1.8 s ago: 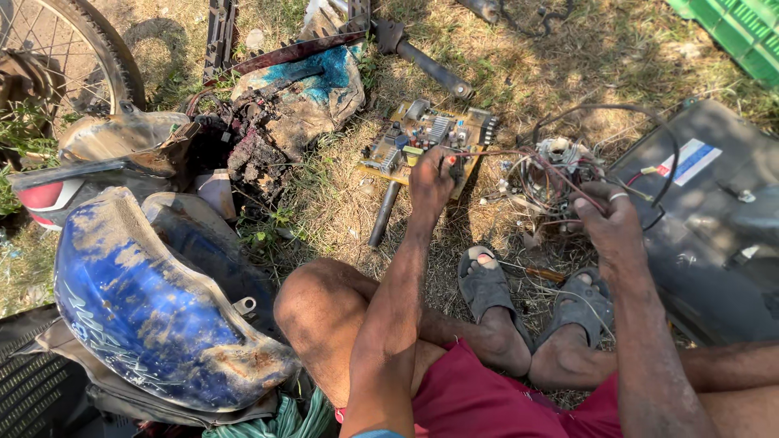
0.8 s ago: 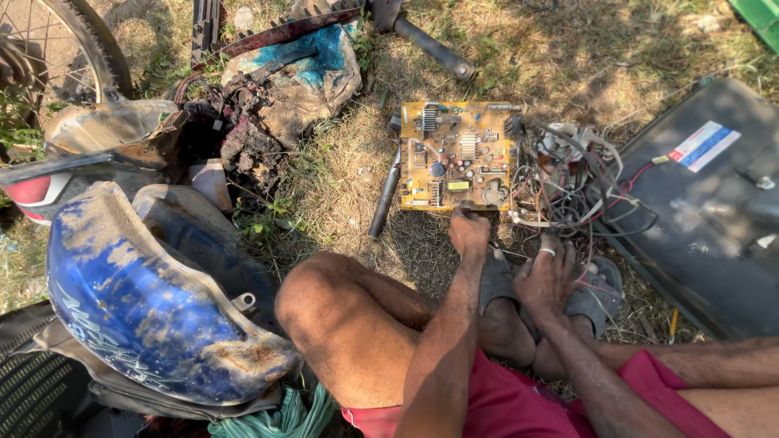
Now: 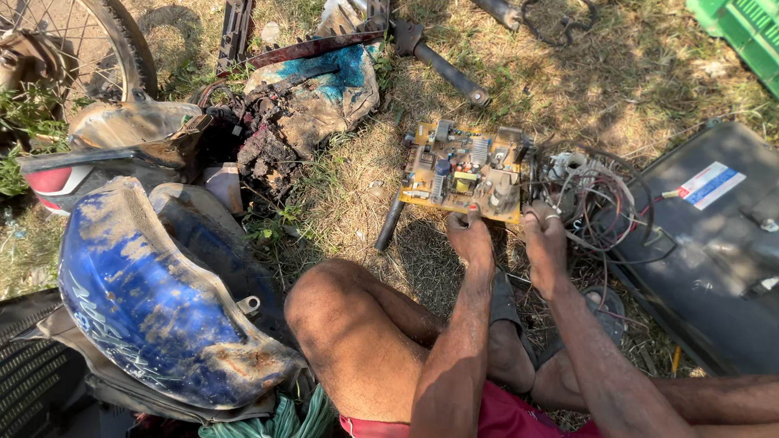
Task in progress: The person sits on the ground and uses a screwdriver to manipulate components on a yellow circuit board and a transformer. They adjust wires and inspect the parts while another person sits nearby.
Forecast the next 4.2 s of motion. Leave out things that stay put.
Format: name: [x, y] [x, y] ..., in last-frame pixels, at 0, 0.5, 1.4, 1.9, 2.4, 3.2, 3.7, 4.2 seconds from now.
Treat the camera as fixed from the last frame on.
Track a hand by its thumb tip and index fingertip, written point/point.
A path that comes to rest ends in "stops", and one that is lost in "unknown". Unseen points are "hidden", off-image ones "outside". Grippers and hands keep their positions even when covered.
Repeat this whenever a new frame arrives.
yellow circuit board: [466, 173] [463, 171] [471, 202] [468, 199] [455, 194] [450, 206] [457, 205] [463, 198]
tangled bundle of wires: [599, 213] [600, 208] [594, 232] [595, 234] [580, 230] [570, 228] [585, 230] [591, 226]
left hand: [472, 196]/[467, 202] [465, 195]/[465, 199] [483, 230]/[470, 217] [456, 227]/[449, 224] [434, 227]/[429, 234] [460, 239]/[445, 246] [456, 250]/[447, 244] [460, 230]/[468, 222]
right hand: [525, 211]/[527, 198] [549, 159]/[534, 169] [555, 214]/[536, 218] [562, 219]/[541, 238] [518, 215]/[500, 233] [524, 239]/[506, 252] [537, 226]/[518, 232] [503, 255]/[512, 224]

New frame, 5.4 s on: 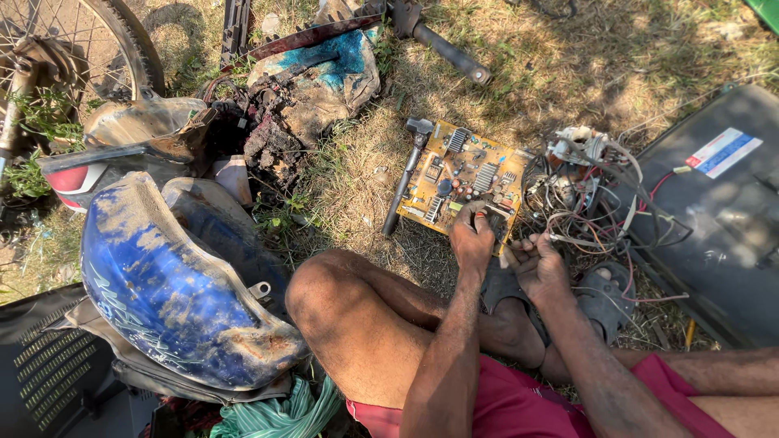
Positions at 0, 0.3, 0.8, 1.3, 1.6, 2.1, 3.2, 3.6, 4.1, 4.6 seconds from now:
yellow circuit board: [464, 183] [467, 184] [470, 185] [471, 183] [467, 181] [458, 178] [462, 184] [461, 179] [461, 175] [465, 165]
tangled bundle of wires: [590, 209] [587, 213] [589, 214] [593, 210] [598, 203] [605, 207] [586, 211] [575, 207] [578, 204] [579, 213]
left hand: [486, 217]/[484, 205] [490, 238]/[493, 208] [496, 229]/[490, 218] [492, 225]/[488, 216] [510, 243]/[498, 202] [495, 203]/[490, 199] [461, 213]/[455, 228] [446, 203]/[452, 207] [440, 200]/[445, 201] [454, 203]/[448, 202]
right hand: [546, 218]/[531, 228] [546, 218]/[531, 229] [543, 219]/[526, 234] [546, 212]/[530, 224] [535, 182]/[525, 196] [533, 185]/[522, 214] [530, 197]/[512, 219] [529, 210]/[515, 236] [524, 208]/[512, 234] [517, 213]/[510, 212]

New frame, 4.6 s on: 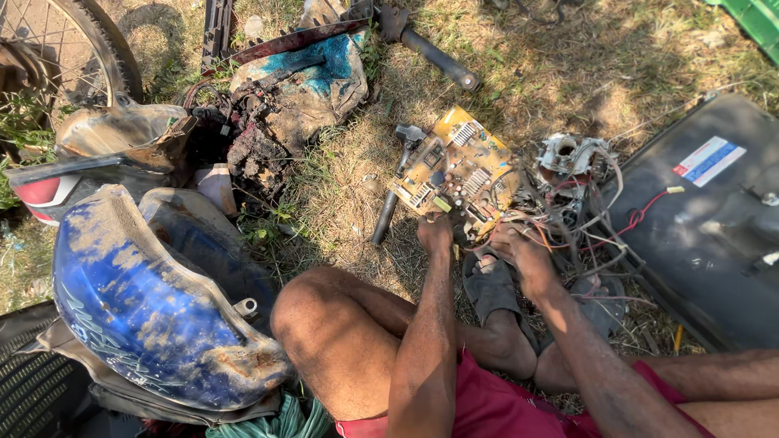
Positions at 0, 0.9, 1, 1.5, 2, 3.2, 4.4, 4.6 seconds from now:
copper coil transformer with white plastic frame: [568, 161] [568, 161] [568, 161] [569, 154] [575, 109] [603, 194] [609, 175] [581, 156]
tangled bundle of wires: [570, 225] [588, 225] stops
left hand: [444, 211]/[438, 210] [473, 150]/[489, 150] [511, 139]/[518, 131] [538, 150]/[527, 132] [532, 86]/[551, 77] [607, 209]/[602, 199] [552, 185]/[579, 169] [536, 162]/[560, 153]
right hand: [508, 222]/[500, 222] [640, 166]/[633, 165] [597, 153]/[606, 137] [567, 164]/[580, 138] [610, 175]/[636, 133] [615, 263]/[608, 163] [516, 278]/[521, 264] [552, 270]/[561, 266]

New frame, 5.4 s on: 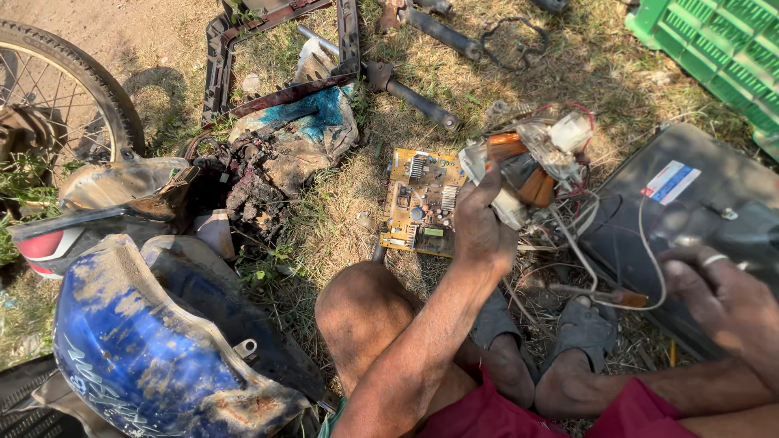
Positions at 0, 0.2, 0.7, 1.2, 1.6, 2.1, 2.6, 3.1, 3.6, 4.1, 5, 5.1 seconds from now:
copper coil transformer with white plastic frame: [526, 168] [521, 166] [503, 174] [507, 168] [522, 175] [572, 181] [571, 182] [575, 183] [577, 181] [581, 181] [573, 181] [576, 178]
orange-handled screwdriver: [605, 294] [554, 350] [572, 348] [587, 346] [736, 323] [757, 216] [737, 225] [736, 208] [747, 228] [739, 249] [730, 227] [741, 228]
left hand: [491, 167]/[502, 175] [491, 166]/[504, 167] [478, 174]/[482, 176] [471, 174]/[487, 159] [505, 177]/[510, 157] [568, 203]/[560, 176] [560, 208]/[549, 192] [568, 212]/[555, 196] [576, 210]/[572, 189] [572, 208]/[570, 191] [567, 205]/[568, 192] [565, 206]/[567, 194]
right hand: [661, 284]/[675, 258] [579, 300]/[577, 280] [572, 353]/[571, 349] [606, 312]/[602, 312] [728, 294]/[701, 276] [724, 209]/[692, 205] [707, 210]/[686, 191] [661, 211]/[658, 207] [638, 197]/[640, 207] [630, 203]/[639, 210] [623, 202]/[623, 211] [629, 192]/[629, 203]

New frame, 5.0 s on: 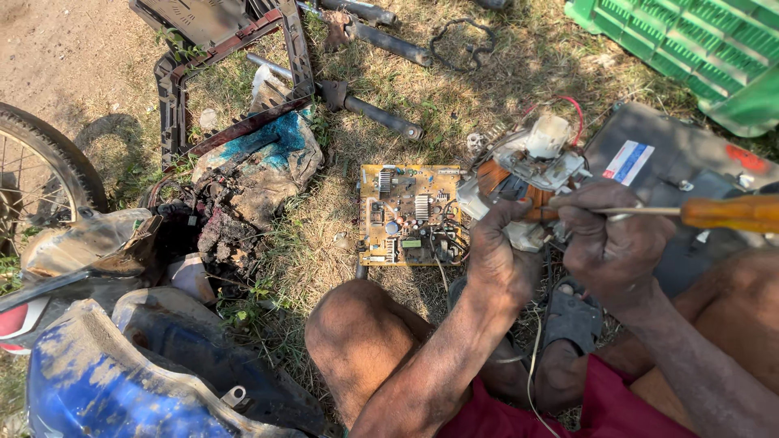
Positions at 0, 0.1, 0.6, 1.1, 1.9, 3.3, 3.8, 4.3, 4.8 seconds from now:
copper coil transformer with white plastic frame: [526, 179] [527, 175] [522, 174] [520, 177] [570, 199] [537, 193] [543, 190] [541, 193] [560, 196]
orange-handled screwdriver: [669, 212] [679, 211] [667, 208] [660, 201] [692, 279] [692, 303] [709, 246] [704, 204] [714, 242]
left hand: [523, 203]/[523, 189] [521, 204]/[522, 191] [516, 203]/[517, 184] [519, 203]/[523, 184] [539, 231]/[563, 185] [519, 195]/[550, 178] [518, 194]/[544, 174] [516, 193]/[538, 176] [507, 200]/[541, 172]
right hand: [570, 198]/[571, 207] [573, 188]/[576, 199] [563, 193]/[564, 199] [562, 196]/[564, 203] [690, 276]/[680, 270] [594, 227]/[605, 234] [587, 206]/[592, 216] [586, 191]/[590, 203] [706, 251]/[688, 248]

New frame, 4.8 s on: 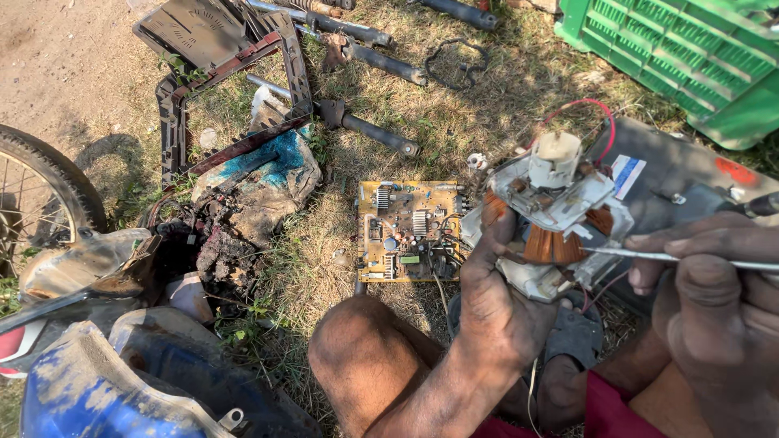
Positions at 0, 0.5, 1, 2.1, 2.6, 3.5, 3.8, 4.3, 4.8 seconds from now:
copper coil transformer with white plastic frame: [550, 215] [584, 230] [584, 230] [580, 223] [570, 220] [549, 214] [549, 208] [546, 204] [538, 205]
orange-handled screwdriver: [700, 260] [675, 312] [682, 312] [691, 285] [709, 286] [714, 335] [717, 332] [708, 343] [715, 315]
left hand: [499, 220]/[532, 192] [537, 240]/[573, 204] [545, 247]/[572, 204] [545, 245]/[564, 204] [559, 250]/[557, 207] [536, 240]/[545, 206] [535, 231]/[548, 202] [534, 226]/[542, 198] [532, 224]/[537, 199]
right hand: [692, 270]/[675, 266] [717, 337]/[699, 297] [748, 358]/[719, 304] [723, 309]/[689, 268] [692, 284]/[684, 283] [618, 265]/[628, 276] [616, 250]/[627, 262] [602, 235]/[612, 249] [597, 234]/[607, 247]

